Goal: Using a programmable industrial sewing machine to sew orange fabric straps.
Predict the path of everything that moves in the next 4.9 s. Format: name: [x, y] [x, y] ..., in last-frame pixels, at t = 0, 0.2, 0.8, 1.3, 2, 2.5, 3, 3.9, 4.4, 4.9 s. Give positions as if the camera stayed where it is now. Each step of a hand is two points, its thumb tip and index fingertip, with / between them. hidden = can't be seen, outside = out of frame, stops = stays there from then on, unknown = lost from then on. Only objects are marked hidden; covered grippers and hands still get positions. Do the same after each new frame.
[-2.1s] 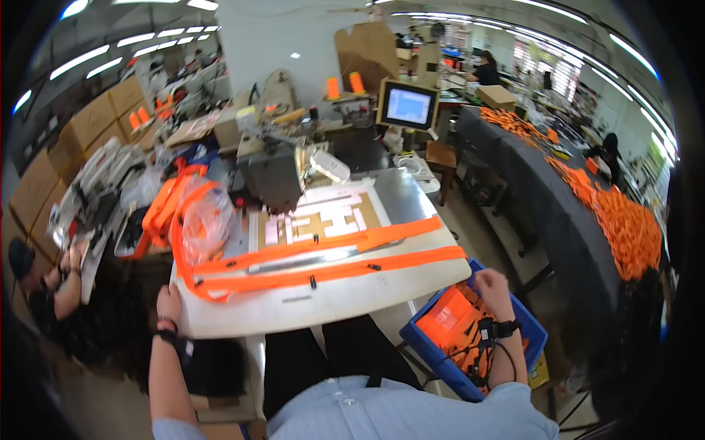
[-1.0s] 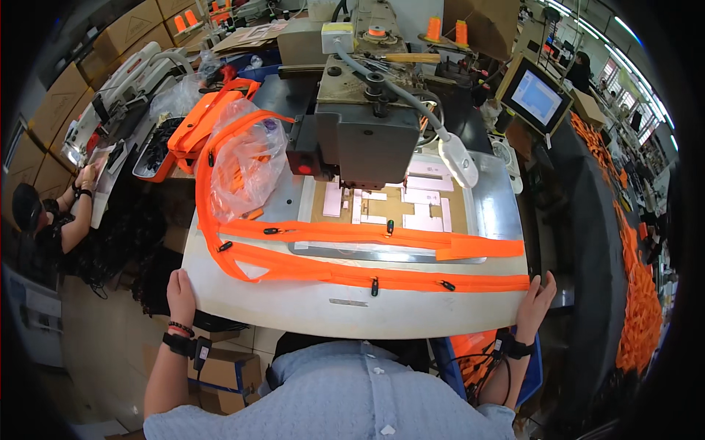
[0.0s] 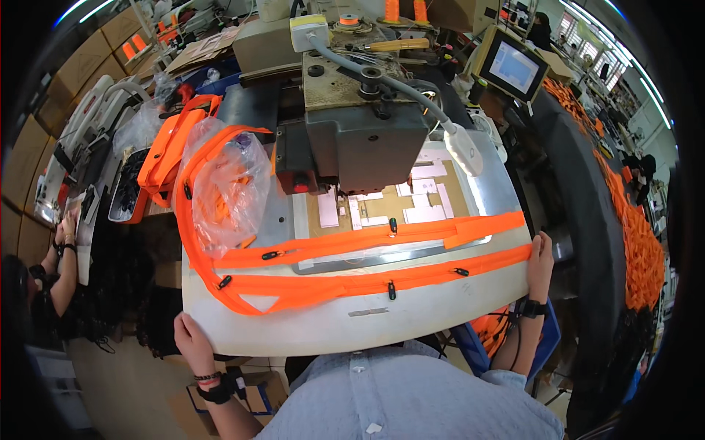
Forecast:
thin metal hand tool: hidden hidden [611, 134] hidden hidden hidden hidden [628, 152] stops
left hand: [186, 316]/[188, 313] [181, 328]/[165, 309] outside outside outside outside outside/[503, 434] outside outside outside
right hand: [538, 237]/[540, 232] [543, 239]/[545, 230] [623, 128]/[614, 112] [594, 103]/[583, 97] [619, 119]/[605, 108] [608, 120]/[602, 113] [610, 118]/[602, 112] [635, 149]/[628, 135] [636, 153]/[632, 145] [636, 153]/[631, 143]

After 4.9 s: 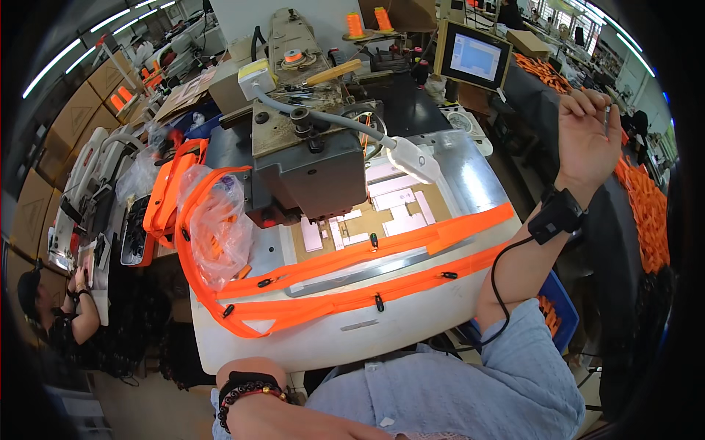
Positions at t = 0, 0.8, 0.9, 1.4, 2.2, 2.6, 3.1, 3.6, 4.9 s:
long orange zipper strap with black label: [369, 251] [369, 251] [369, 251] [369, 251] [365, 247] [377, 250] [393, 266] stops
thin metal hand tool: [607, 119] [610, 123] [612, 126] hidden hidden [522, 189] hidden hidden hidden
left hand: outside outside outside outside [353, 290]/[359, 298] [338, 279]/[334, 262] [332, 283]/[327, 264] stops

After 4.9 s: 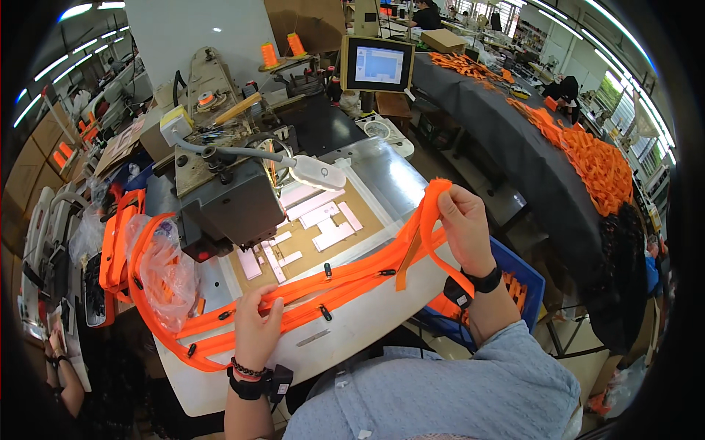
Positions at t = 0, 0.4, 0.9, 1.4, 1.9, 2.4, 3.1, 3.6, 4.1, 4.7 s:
long orange zipper strap with black label: [333, 276] [333, 276] [334, 277] [334, 277] [348, 287] [337, 290] [308, 299] [317, 307] [323, 305] [328, 308]
left hand: [279, 303]/[273, 290] [281, 304]/[275, 292] [282, 305]/[277, 293] [283, 306]/[278, 293] [282, 308]/[277, 294] [287, 304]/[288, 295] [283, 294]/[294, 299] [286, 299]/[298, 299] [290, 300]/[300, 298] [304, 306]/[306, 301]
right hand: [441, 195]/[427, 197] [457, 185]/[433, 177] [452, 192]/[422, 181] [450, 189]/[428, 183] [455, 195]/[435, 176] [363, 224]/[345, 221] [328, 288]/[302, 289] [332, 299]/[304, 282] [322, 299]/[311, 293] [323, 306]/[316, 302]

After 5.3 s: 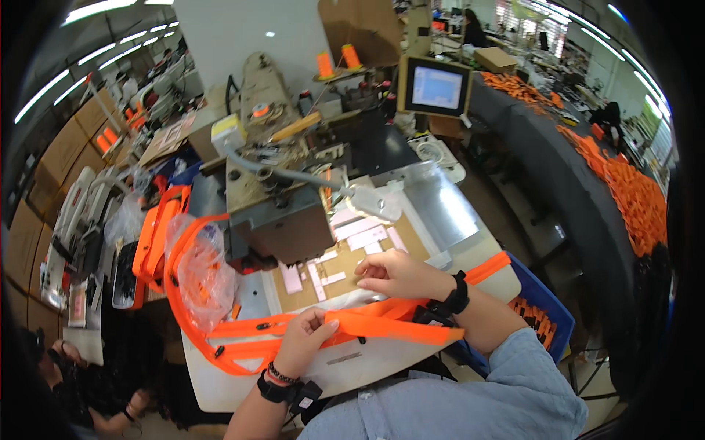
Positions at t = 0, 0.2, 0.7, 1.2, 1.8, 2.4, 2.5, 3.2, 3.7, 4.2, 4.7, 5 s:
right hand: [366, 287]/[364, 277] [395, 244]/[398, 232] [436, 145]/[432, 133] [447, 142]/[445, 127] [448, 134]/[446, 120] [448, 144]/[448, 127] [449, 145]/[448, 128] [423, 140]/[418, 122] [425, 139]/[420, 122] [434, 143]/[432, 126] [445, 138]/[444, 122] [445, 136]/[444, 121]

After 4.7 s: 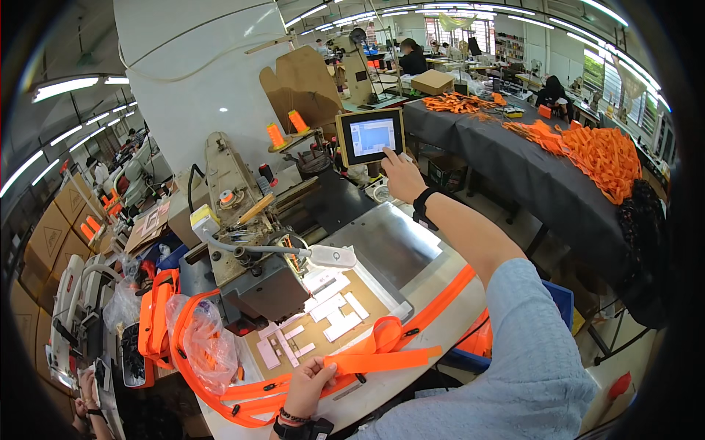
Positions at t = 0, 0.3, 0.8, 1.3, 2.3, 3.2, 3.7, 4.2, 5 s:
long orange zipper strap with black label: [362, 352] [362, 352] [363, 352] [363, 352] [362, 351] [362, 352] [350, 358] [346, 357] [343, 353]
left hand: [333, 364]/[334, 367] [333, 364]/[334, 367] [333, 365]/[334, 368] [333, 365]/[333, 367] [334, 365]/[334, 368] [333, 364]/[334, 368] [326, 358]/[330, 359] [311, 353]/[316, 355] [316, 354]/[324, 355]
right hand: [392, 178]/[387, 165] [392, 177]/[387, 163] [391, 176]/[386, 164] [391, 177]/[386, 164] [417, 186]/[412, 173] [419, 212]/[415, 205] [352, 338]/[347, 332] [371, 231]/[367, 239] [338, 318]/[333, 327]

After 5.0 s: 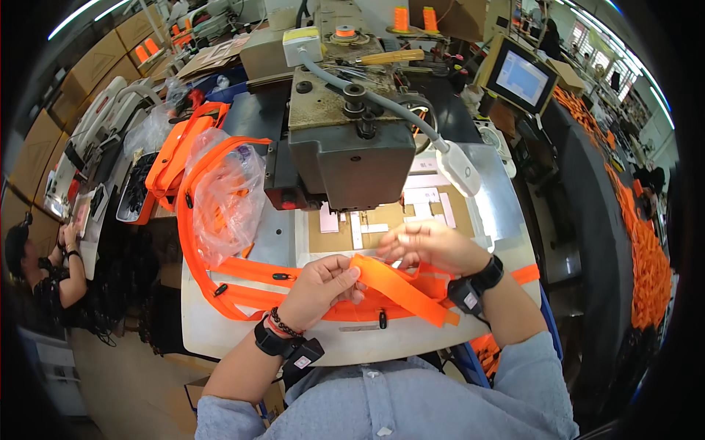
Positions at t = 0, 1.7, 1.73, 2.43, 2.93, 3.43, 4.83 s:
long orange zipper strap with black label: [383, 283] [435, 301] [436, 301] [551, 336] [572, 357] [571, 321] [541, 308]
left hand: [353, 269]/[360, 274] [351, 268]/[353, 261] [352, 268]/[353, 261] [356, 307]/[363, 290] [346, 303]/[355, 287] [344, 300]/[352, 288] [340, 290]/[351, 288]
right hand: [401, 239]/[386, 246] [446, 255]/[434, 251] [452, 256]/[441, 252] [641, 351]/[643, 340] [640, 335]/[638, 327] [596, 305]/[587, 308] [566, 303]/[561, 286]

